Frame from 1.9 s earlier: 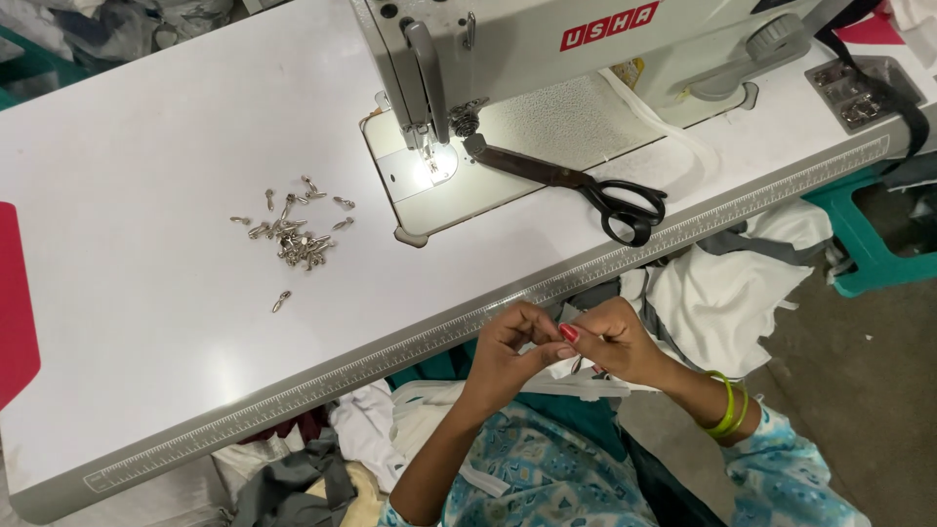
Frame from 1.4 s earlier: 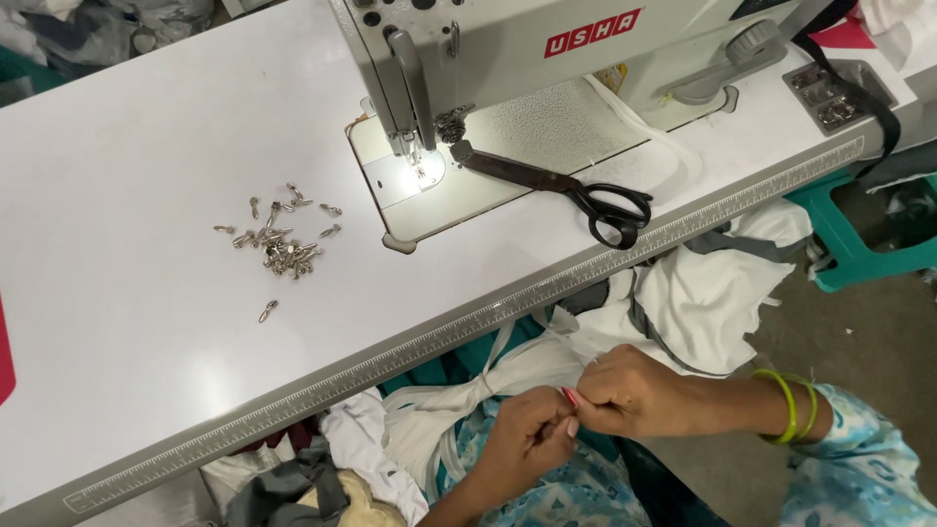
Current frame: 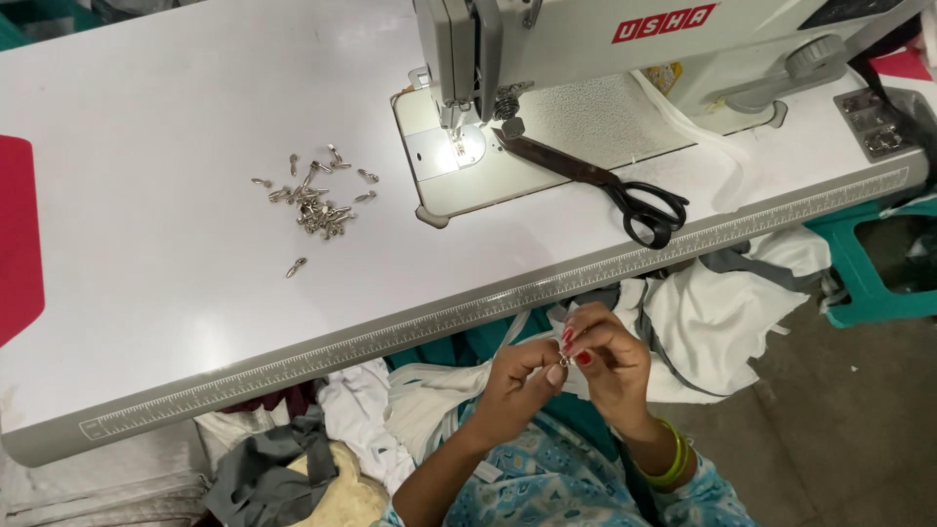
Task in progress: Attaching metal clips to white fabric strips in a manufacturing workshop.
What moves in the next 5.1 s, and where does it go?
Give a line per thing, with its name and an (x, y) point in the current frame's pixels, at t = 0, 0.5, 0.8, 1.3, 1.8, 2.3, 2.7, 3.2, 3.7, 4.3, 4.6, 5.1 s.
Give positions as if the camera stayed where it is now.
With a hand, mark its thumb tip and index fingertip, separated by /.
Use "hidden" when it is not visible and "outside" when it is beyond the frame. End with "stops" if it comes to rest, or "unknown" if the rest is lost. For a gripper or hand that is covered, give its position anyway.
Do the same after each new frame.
white zipper strip: (577, 378) (573, 351) (569, 357) (588, 348) (669, 163) (554, 161) stops
small metal zipper slider: (564, 360) (572, 356) (567, 370) (589, 272) (610, 180) (549, 154) stops
tied bundle of white zipper strips: (476, 381) (476, 381) (476, 381) (476, 381) (476, 381) (491, 367) (484, 371) (500, 391) (495, 387) stops
left hand: (559, 370)/(550, 388) (557, 362)/(559, 386) (563, 372)/(551, 391) (568, 356)/(563, 366) (489, 247)/(485, 236) (506, 356)/(500, 340) (521, 370)/(518, 364) (518, 391)/(510, 373) (504, 395)/(500, 370) (481, 368)/(488, 359) (483, 371)/(489, 363) (490, 375)/(491, 370)
right hand: (576, 357)/(574, 357) (572, 383)/(578, 347) (582, 370)/(587, 365) (617, 349)/(615, 348) (884, 108)/(883, 100) (597, 342)/(576, 354) (550, 360)/(540, 353) (563, 355)/(555, 342) (586, 340)/(579, 329) (536, 385)/(531, 365) (533, 372)/(525, 354) (555, 344)/(562, 340)

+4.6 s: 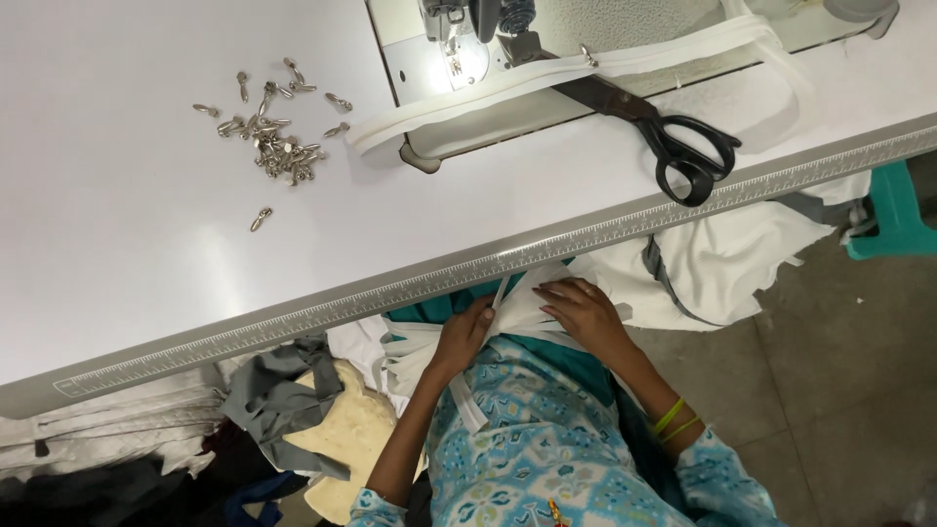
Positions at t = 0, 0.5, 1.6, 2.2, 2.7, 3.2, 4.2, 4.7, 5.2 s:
white zipper strip: (593, 64) (593, 64) (593, 64) (593, 64) (593, 64) (593, 64) (593, 64) (605, 60) (731, 62)
tied bundle of white zipper strips: (492, 325) (494, 321) (494, 319) (494, 332) (494, 332) (491, 332) (477, 340) stops
white zipper strip: hidden hidden (647, 279) (556, 349) (572, 336) (609, 297) (498, 332) (524, 353) (525, 347)
left hand: (489, 308)/(495, 297) (496, 312)/(497, 304) (496, 313)/(493, 314) (550, 313)/(586, 318) (558, 366)/(553, 375) (497, 362)/(489, 342) (501, 312)/(507, 303) (535, 345)/(537, 335) (537, 353)/(537, 334)
right hand: (543, 312)/(535, 293) (568, 279)/(575, 274) (790, 256)/(790, 262) (577, 371)/(582, 360) (616, 300)/(588, 297) (666, 267)/(671, 239) (636, 230)/(644, 202) (629, 78)/(620, 57) (731, 55)/(738, 45)

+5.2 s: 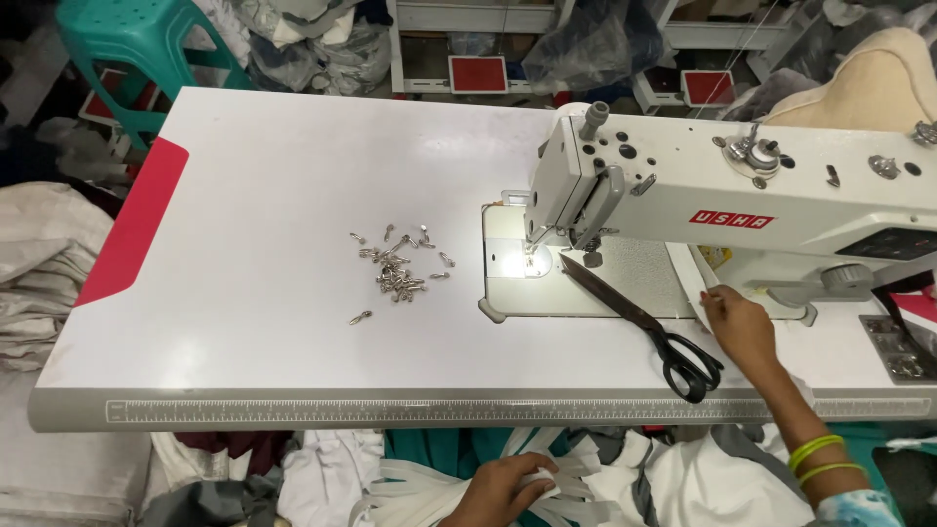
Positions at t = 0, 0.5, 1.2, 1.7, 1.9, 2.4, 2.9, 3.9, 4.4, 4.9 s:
black tailor scissors: (651, 326) (650, 326) (627, 460) (615, 469) (618, 473) (672, 383) (649, 301) stops
white zipper strip: (539, 480) (519, 471) (516, 427) (518, 439) (520, 439) (531, 441) (511, 436) hidden (604, 464) (596, 470)
left hand: (550, 487)/(550, 471) (522, 461)/(527, 453) (543, 373)/(540, 370) (554, 380)/(553, 377) (558, 381)/(557, 382) (550, 428)/(551, 416) (512, 448)/(512, 434) (427, 300)/(428, 288) (394, 232)/(392, 225) (404, 243)/(403, 243)
right hand: (705, 299)/(709, 295) (680, 372)/(678, 342) (640, 490)/(638, 496) (610, 490)/(622, 499) (613, 492)/(623, 504) (661, 408)/(678, 416) (617, 390)/(622, 368) unknown

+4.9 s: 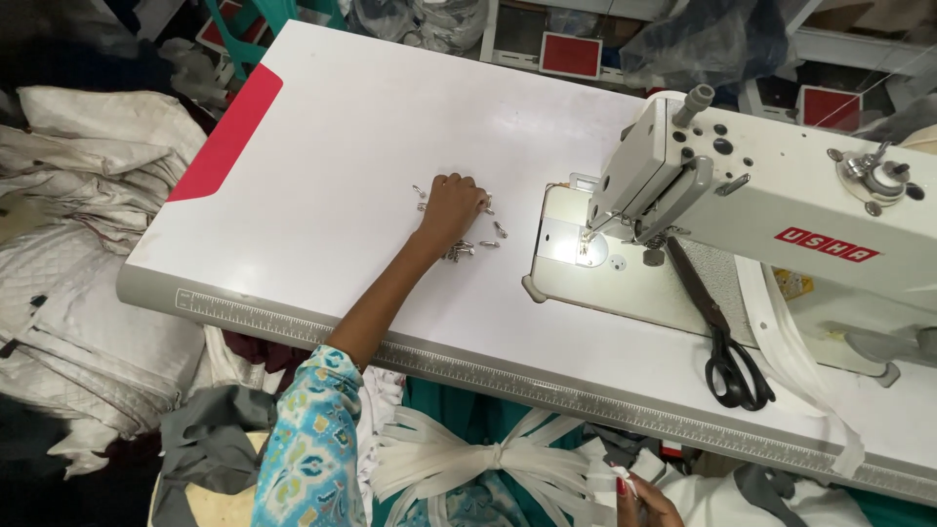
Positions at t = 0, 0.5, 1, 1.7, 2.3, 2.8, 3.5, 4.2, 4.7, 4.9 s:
white zipper strip: (621, 474) (616, 474) (600, 470) (608, 423) (608, 426) (617, 432) (607, 437) stops
small metal zipper slider: hidden hidden (534, 237) hidden hidden hidden (618, 438) stops
left hand: (478, 206)/(477, 206) (488, 227)/(493, 216) (532, 243)/(528, 236) (602, 427)/(619, 412) (590, 429)/(618, 418) (609, 436)/(621, 418) (618, 441)/(617, 432) (615, 445)/(601, 437) (619, 439)/(614, 432) (617, 438)/(607, 431)
right hand: (625, 481)/(634, 475) (621, 481)/(632, 475) (606, 478)/(614, 471) (607, 433)/(614, 423) (606, 436)/(610, 427) (610, 440)/(606, 427) (634, 442)/(622, 434) (631, 444)/(617, 440) (637, 438)/(625, 430) (631, 441)/(620, 433)

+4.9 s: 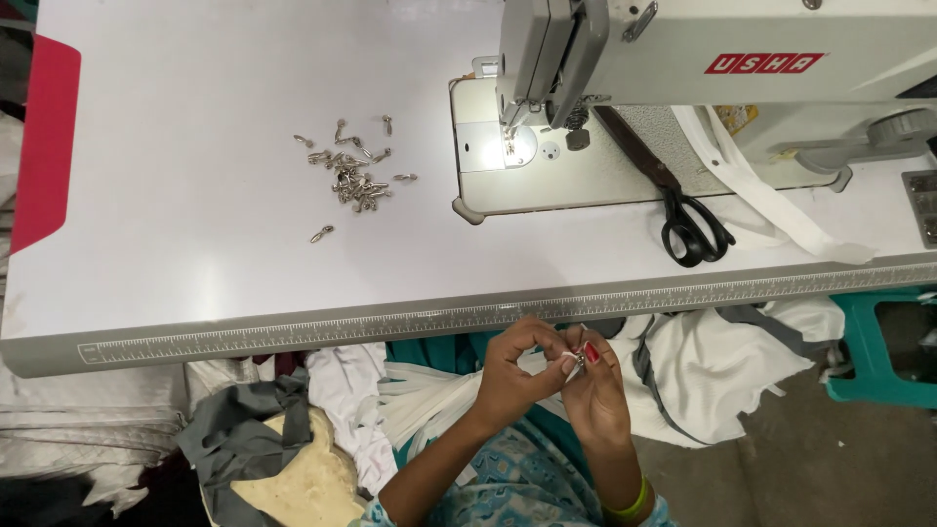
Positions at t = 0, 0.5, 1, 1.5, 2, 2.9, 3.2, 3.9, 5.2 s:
white zipper strip: (564, 366) (565, 366) (567, 379) (565, 390) (562, 373) (558, 345) (570, 348) (515, 367) (557, 387)
small metal zipper slider: (580, 359) (587, 360) (595, 358) hidden hidden hidden (548, 368) hidden (571, 365)
left hand: (572, 363)/(562, 358) (579, 364)/(565, 363) (581, 360)/(579, 354) (581, 373)/(576, 358) (583, 436)/(567, 444) (541, 356)/(547, 388) (548, 374)/(543, 347) (532, 325)/(536, 323) (569, 383)/(571, 364)
right hand: (592, 354)/(581, 348) (600, 356)/(591, 354) (615, 348)/(598, 347) (590, 352)/(584, 376) (581, 413)/(608, 424) (563, 372)/(555, 364) (557, 378)/(555, 371) (507, 426)/(510, 421) (578, 372)/(584, 362)

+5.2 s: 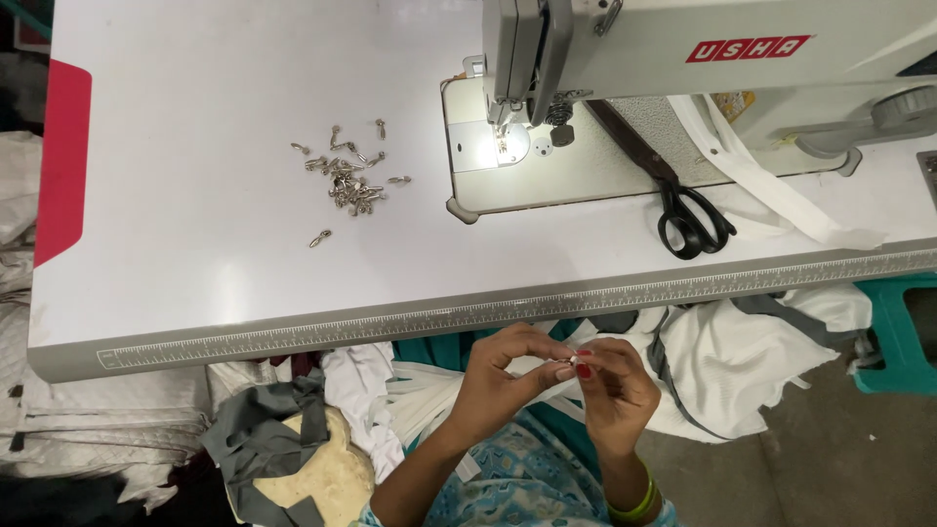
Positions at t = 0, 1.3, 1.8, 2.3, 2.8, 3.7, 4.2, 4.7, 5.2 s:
white zipper strip: (559, 381) (552, 391) (560, 413) (582, 419) (583, 420) (614, 392) (614, 406) stops
small metal zipper slider: (572, 359) (557, 380) (576, 411) (600, 408) (595, 407) (630, 379) (625, 393) (628, 392) (634, 388)
left hand: (569, 377)/(571, 358) (548, 385)/(545, 371) (568, 417)/(564, 400) (597, 419)/(593, 402) (586, 405)/(584, 397) (629, 401)/(621, 375) (622, 400)/(615, 389) stops
right hand: (581, 365)/(587, 355) (570, 382)/(575, 376) (587, 413)/(588, 396) (601, 407)/(599, 396) (596, 407)/(595, 395) (648, 378)/(631, 377) (634, 381)/(636, 395) (643, 389)/(629, 387) (651, 382)/(633, 384)

